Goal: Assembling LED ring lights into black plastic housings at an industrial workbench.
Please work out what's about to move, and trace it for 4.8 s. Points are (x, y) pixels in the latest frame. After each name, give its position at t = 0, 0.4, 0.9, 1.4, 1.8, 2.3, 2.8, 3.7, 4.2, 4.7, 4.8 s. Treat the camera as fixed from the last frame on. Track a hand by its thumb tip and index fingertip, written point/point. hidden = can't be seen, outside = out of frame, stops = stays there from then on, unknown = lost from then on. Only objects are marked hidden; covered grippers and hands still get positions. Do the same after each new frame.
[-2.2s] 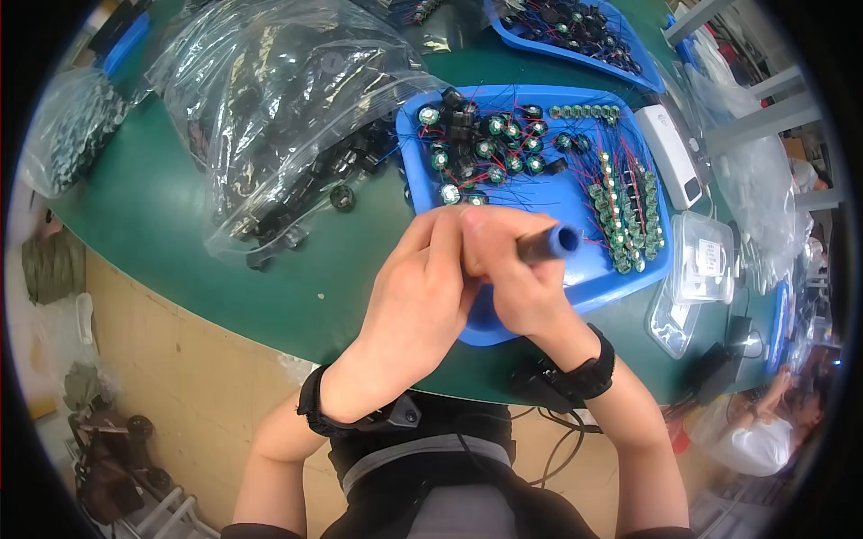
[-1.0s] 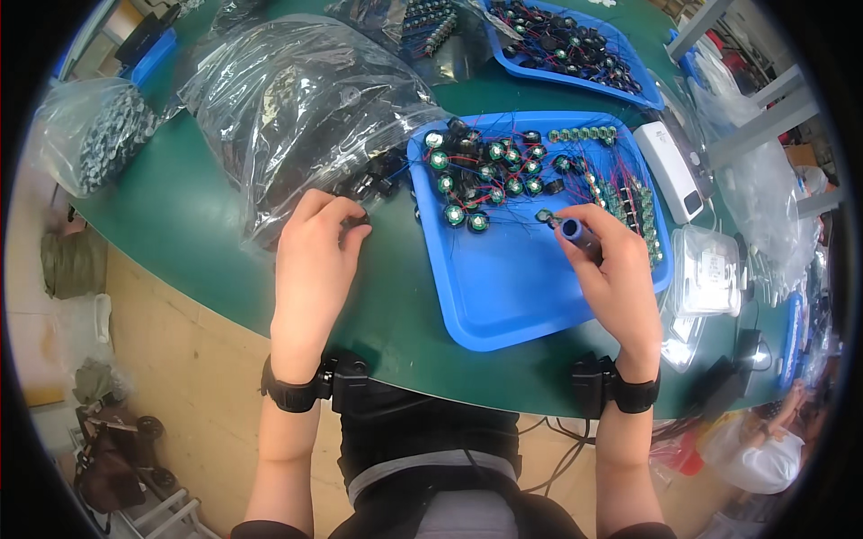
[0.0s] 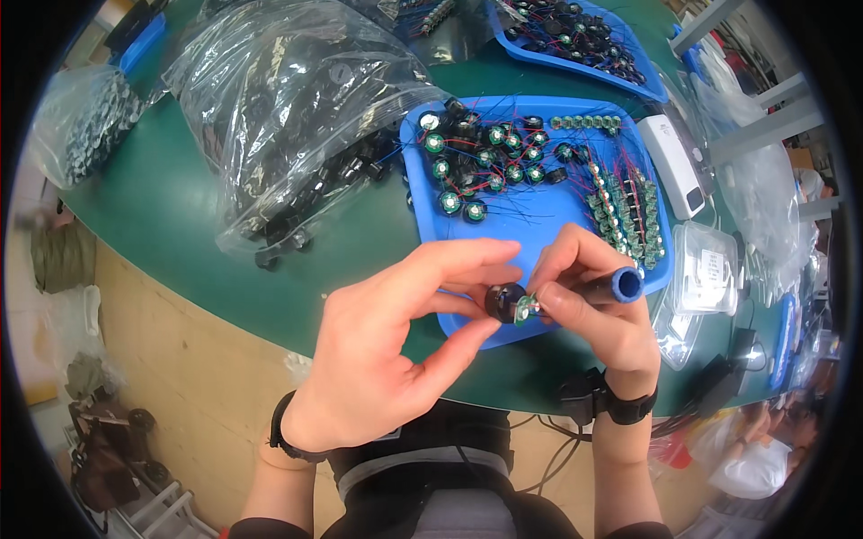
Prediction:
black and blue tube pressing tool: (603, 288) (593, 290) (599, 336) (606, 368) (610, 356) (542, 319) (584, 230) (551, 289) (571, 264) (579, 231) (617, 228)
round black housing: (504, 302) (497, 295) (504, 311) (510, 321) (509, 322) (492, 269) hidden hidden hidden (496, 284) (497, 281)
short strip of green LED boards: (529, 307) (517, 295) (528, 307) (532, 323) (528, 323) (520, 272) (557, 229) (557, 229) (557, 229) (549, 231) (547, 232)
left hand: (481, 323)/(500, 248) (476, 314)/(499, 249) (471, 324)/(508, 273) (476, 329)/(510, 282) (476, 329)/(507, 285) (489, 287)/(491, 248) (494, 289)/(500, 280) (482, 294)/(497, 215) (483, 293)/(492, 207) (485, 291)/(489, 221) (485, 289)/(488, 232)
right hand: (537, 294)/(537, 291) (542, 297)/(541, 283) (528, 313)/(546, 298) (529, 336)/(545, 315) (530, 330)/(544, 313) (519, 288)/(520, 260) (564, 233)/(574, 221) (474, 282)/(471, 297) (502, 254)/(501, 281) (532, 226)/(528, 266) (614, 181)/(612, 239)

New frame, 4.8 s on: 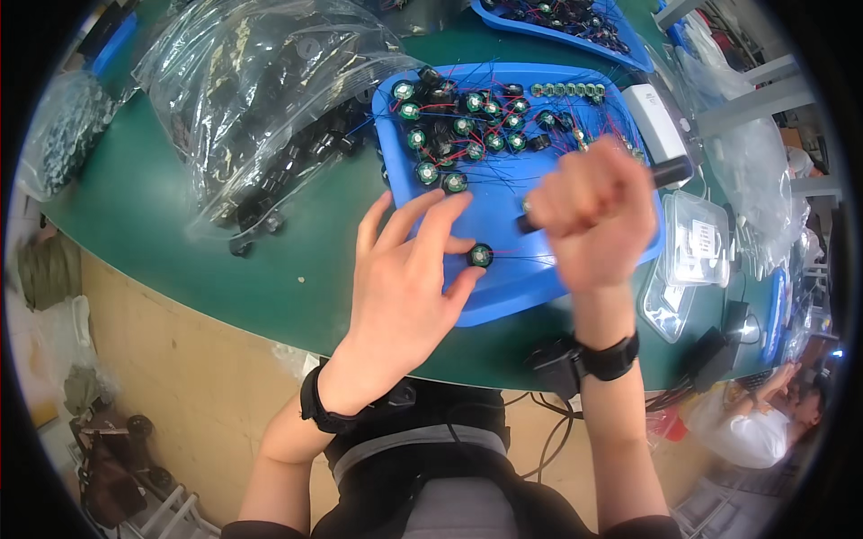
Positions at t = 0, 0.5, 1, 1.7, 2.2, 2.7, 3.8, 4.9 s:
black and blue tube pressing tool: (607, 195) (557, 200) (580, 198) (604, 226) (602, 232) (572, 242) (608, 198) (564, 239)
round black housing: (480, 255) (492, 70) stops
round black housing: hidden hidden (355, 137) (478, 239) (497, 257) (475, 229) (490, 258) (470, 261)
short strip of green LED boards: (532, 203) (526, 205) (533, 175) (509, 236) (521, 255) (500, 233) (538, 216) (538, 216)
left hand: (468, 264)/(469, 203) (419, 101)/(417, 73) (341, 148)/(348, 121) (470, 270)/(475, 205) (484, 279)/(473, 241) (474, 259)/(455, 224) (486, 270)/(487, 253) (467, 268)/(481, 198)
right hand: (602, 147)/(601, 207) (550, 213)/(549, 190) (555, 209)/(546, 168) (527, 243)/(518, 221) (541, 255)/(530, 243) (512, 253)/(507, 226) (564, 183)/(559, 188) (488, 222)/(491, 269)

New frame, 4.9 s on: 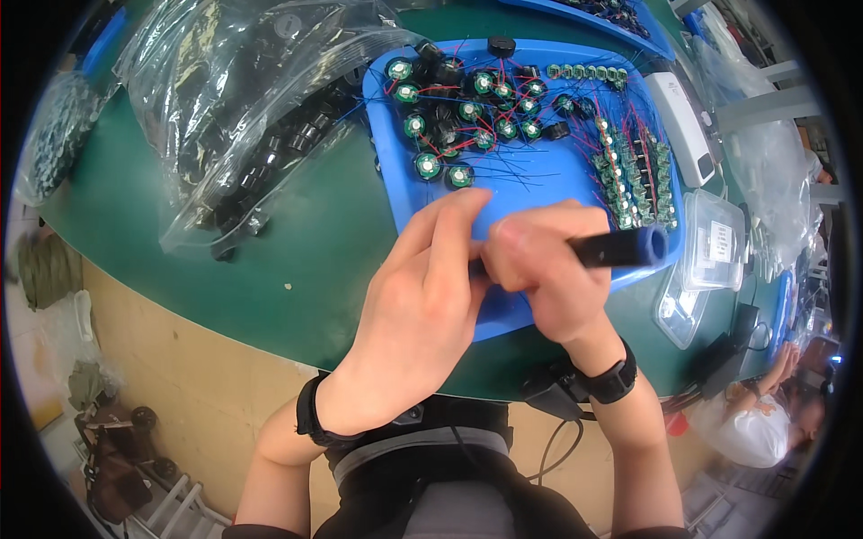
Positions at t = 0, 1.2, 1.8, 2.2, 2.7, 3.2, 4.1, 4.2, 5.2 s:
black and blue tube pressing tool: (587, 252) (592, 263) (641, 214) (577, 206) (601, 194) (600, 197) (646, 271) (647, 273) (560, 263)
round black housing: (476, 267) (481, 266) (496, 260) (448, 75) hidden hidden hidden hidden hidden
round black housing: hidden hidden hidden hidden (274, 129) (280, 153) (521, 240) (522, 238) (506, 217)
short strip of green LED boards: (553, 215) (553, 215) (553, 215) (552, 217) (569, 168) (562, 173) (555, 246) (556, 244) (533, 217)
left hand: (473, 272)/(490, 196) (466, 276)/(480, 196) (482, 271)/(499, 220) (471, 99)/(458, 63) (292, 133)/(283, 100) (310, 129)/(314, 82) (495, 231)/(507, 195) (496, 232)/(509, 196) (497, 241)/(507, 191)
right hand: (499, 230)/(501, 282) (576, 201)/(582, 290) (669, 158)/(647, 218) (560, 229)/(564, 201) (574, 200)/(575, 166) (567, 202)/(570, 172) (537, 268)/(556, 222) (538, 269)/(559, 225) (548, 250)/(532, 196)

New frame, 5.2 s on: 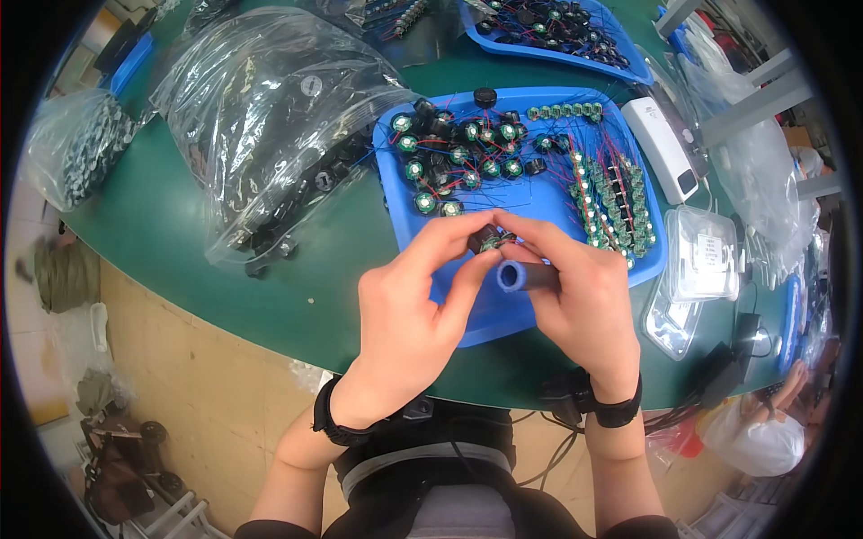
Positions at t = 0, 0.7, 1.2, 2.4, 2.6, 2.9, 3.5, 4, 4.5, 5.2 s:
black and blue tube pressing tool: (534, 276) (614, 228) (535, 221) (563, 247) (566, 239) (564, 254) (623, 254) (624, 258) (605, 268) (631, 269)
round black housing: (484, 240) (471, 258) (472, 271) hidden hidden hidden hidden hidden hidden hidden
round black housing: hidden hidden hidden hidden (322, 181) (359, 195) (490, 252) (505, 266) (502, 272) (506, 278)
short strip of green LED boards: (506, 239) (521, 252) hidden (550, 258) (548, 257) (545, 255) (535, 250) (522, 264) (528, 267) (535, 270)
left hand: (479, 259)/(484, 219) (473, 270)/(470, 248) (461, 285)/(465, 253) (347, 175)/(333, 152) (319, 193)/(315, 169) (330, 189)/(327, 174) (479, 279)/(487, 222) (497, 288)/(493, 234) (493, 281)/(498, 246) (505, 302)/(493, 257)
right hand: (525, 267)/(505, 221) (563, 210)/(564, 237) (465, 203)/(472, 257) (551, 272)/(560, 254) (542, 254)/(548, 237) (536, 269)/(533, 249) (539, 266)/(542, 233) (530, 274)/(537, 257) (525, 268)/(527, 260) (547, 281)/(547, 267)

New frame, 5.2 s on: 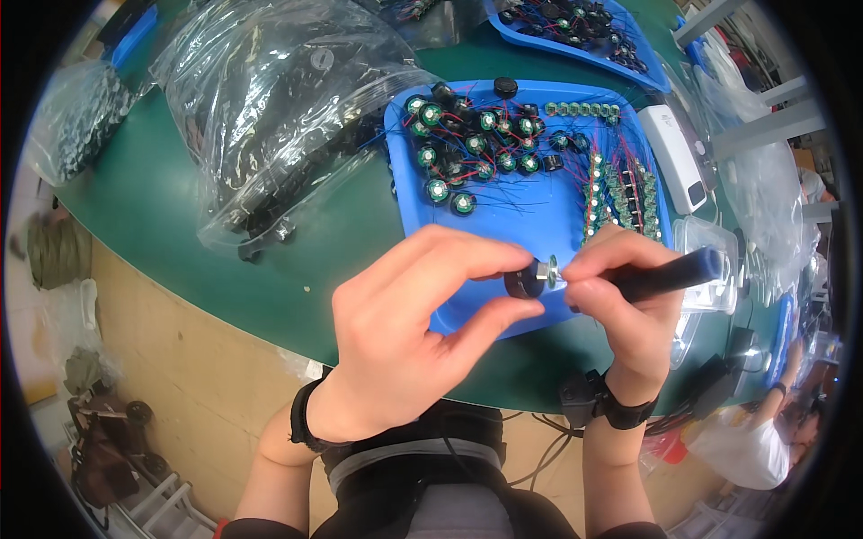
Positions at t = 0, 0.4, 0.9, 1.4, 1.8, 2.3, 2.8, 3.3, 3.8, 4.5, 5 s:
black and blue tube pressing tool: (651, 280) (652, 278) (648, 284) (642, 285) (650, 304) (654, 293) (607, 272) (608, 259) (551, 285) (649, 223) (679, 209)
round black housing: (523, 279) (535, 294) (534, 307) (532, 313) (528, 301) (539, 316) (505, 276) (484, 276) (484, 273) (485, 269) (499, 97)
short strip of green LED boards: (552, 272) (553, 288) (548, 304) (552, 307) (541, 297) (545, 316) (509, 274) (485, 276) (485, 274) (485, 272) (503, 97)
left hand: (519, 304)/(513, 256) (521, 324)/(517, 265) (519, 330)/(526, 277) (520, 330)/(527, 281) (511, 316)/(518, 273) (516, 323)/(531, 287) (496, 303)/(515, 278) (471, 289)/(482, 255) (462, 282)/(472, 227) (478, 281)/(483, 267) (509, 115)/(506, 79)
right hand: (563, 285)/(566, 271) (569, 303)/(572, 287) (565, 318)/(566, 302) (556, 308)/(559, 286) (548, 299)/(557, 286) (556, 308)/(564, 301) (533, 289)/(549, 273) (556, 223)/(535, 263) (460, 265)/(468, 288) (680, 170)/(669, 229) (636, 184)/(635, 203)

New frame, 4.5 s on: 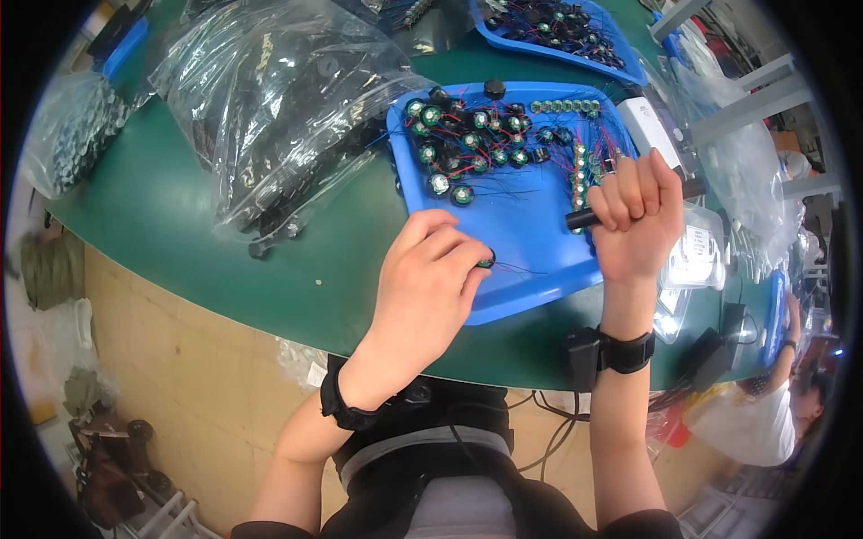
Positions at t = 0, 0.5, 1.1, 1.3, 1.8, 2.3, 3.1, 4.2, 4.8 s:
black and blue tube pressing tool: (634, 205) (660, 191) (630, 198) (596, 203) (574, 222) (607, 246) (637, 244) (552, 279) (576, 241)
round black housing: (485, 257) (492, 99) (480, 92) stops
round black housing: hidden hidden hidden (314, 172) (413, 215) (487, 226) (494, 228) (484, 233) (468, 220)
short strip of green LED boards: (487, 259) (497, 99) hidden hidden hidden hidden hidden hidden hidden
long strip of green LED boards: (578, 186) (578, 186) (581, 189) (553, 202) (549, 198) (551, 221) (587, 190) (526, 232) (546, 203)
black housing with wired LED board: hidden (569, 135) (558, 159) (555, 173) (545, 213) (552, 250) (557, 181) stops
left hand: (480, 268)/(485, 254) (503, 115)/(499, 83) (317, 189)/(315, 157) (312, 189)/(314, 158) (402, 231)/(411, 191) (483, 245)/(489, 193) (487, 244)/(498, 199) (480, 257)/(474, 224) (470, 234)/(460, 204)
right hand: (658, 155)/(652, 209) (620, 171)/(620, 189) (600, 206)/(587, 193) (584, 217)/(572, 191) (559, 228)/(550, 190) (558, 239)/(551, 215) (565, 219)/(595, 190) (509, 249)/(511, 214) (553, 224)/(559, 207)

